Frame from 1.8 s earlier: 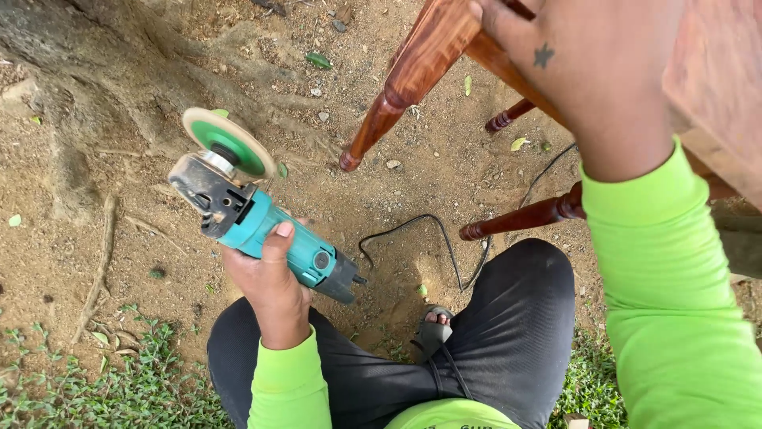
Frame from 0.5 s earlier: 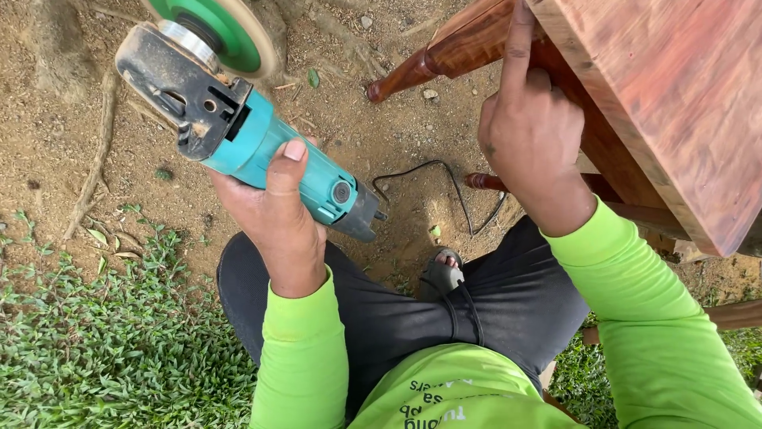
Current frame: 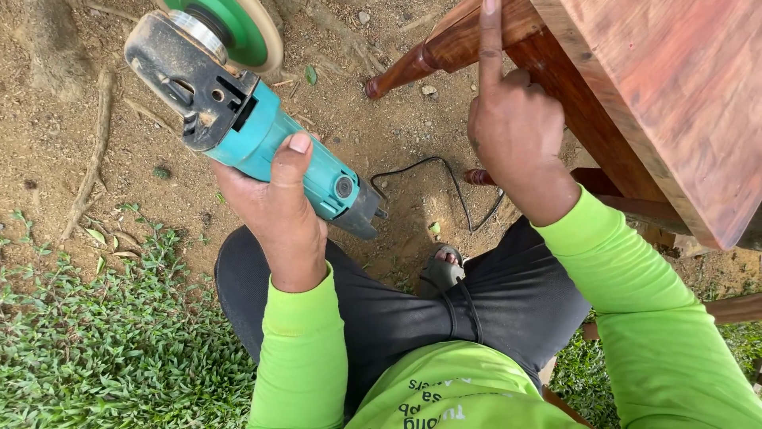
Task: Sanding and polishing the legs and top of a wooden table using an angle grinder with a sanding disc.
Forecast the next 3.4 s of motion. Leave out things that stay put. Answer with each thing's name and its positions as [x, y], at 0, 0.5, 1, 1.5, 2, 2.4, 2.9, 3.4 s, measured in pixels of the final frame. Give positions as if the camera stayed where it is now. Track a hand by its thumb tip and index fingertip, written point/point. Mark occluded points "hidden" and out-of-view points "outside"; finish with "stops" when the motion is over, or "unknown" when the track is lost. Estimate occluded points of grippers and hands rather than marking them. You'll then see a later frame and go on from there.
teal angle grinder with sanding disc: [250, 129] [257, 128] [261, 128] [256, 129] [288, 121] [308, 114] [311, 114] [322, 119]
wooden table with turned legs: [643, 93] [643, 93] [643, 93] [638, 88] [686, 92] [709, 94] [696, 93] [684, 91]
left hand: [301, 139]/[234, 108] [307, 136]/[244, 108] [309, 135]/[247, 105] [299, 135]/[242, 107] [332, 137]/[278, 98] [351, 134]/[296, 88] [355, 133]/[303, 91] [362, 137]/[313, 94]
right hand: [499, 89]/[508, 19] [499, 92]/[514, 17] [461, 94]/[442, 41] [574, 126]/[652, 82] [760, 139]/outside outside outside outside

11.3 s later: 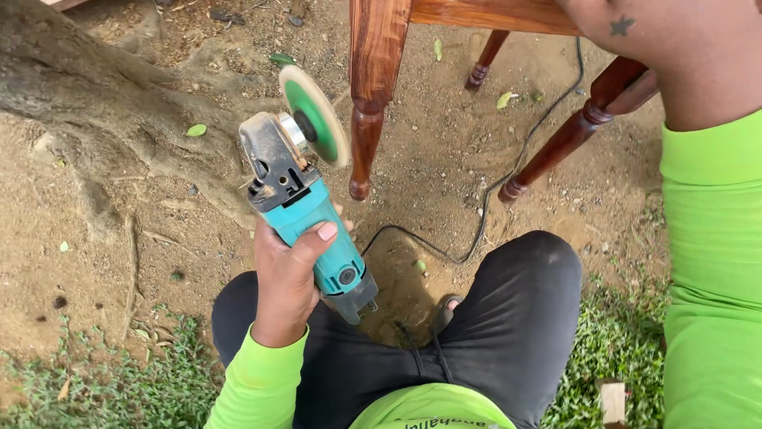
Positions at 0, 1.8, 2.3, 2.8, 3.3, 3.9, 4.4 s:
teal angle grinder with sanding disc: [300, 206] [230, 125] [224, 119] [286, 147] [341, 139] [372, 87] [344, 103]
left hand: [326, 229]/[310, 192] [255, 179]/[164, 114] [263, 184]/[181, 122] [342, 187]/[272, 154] [389, 188]/[321, 156] [412, 147]/[337, 112] [390, 153]/[313, 123]

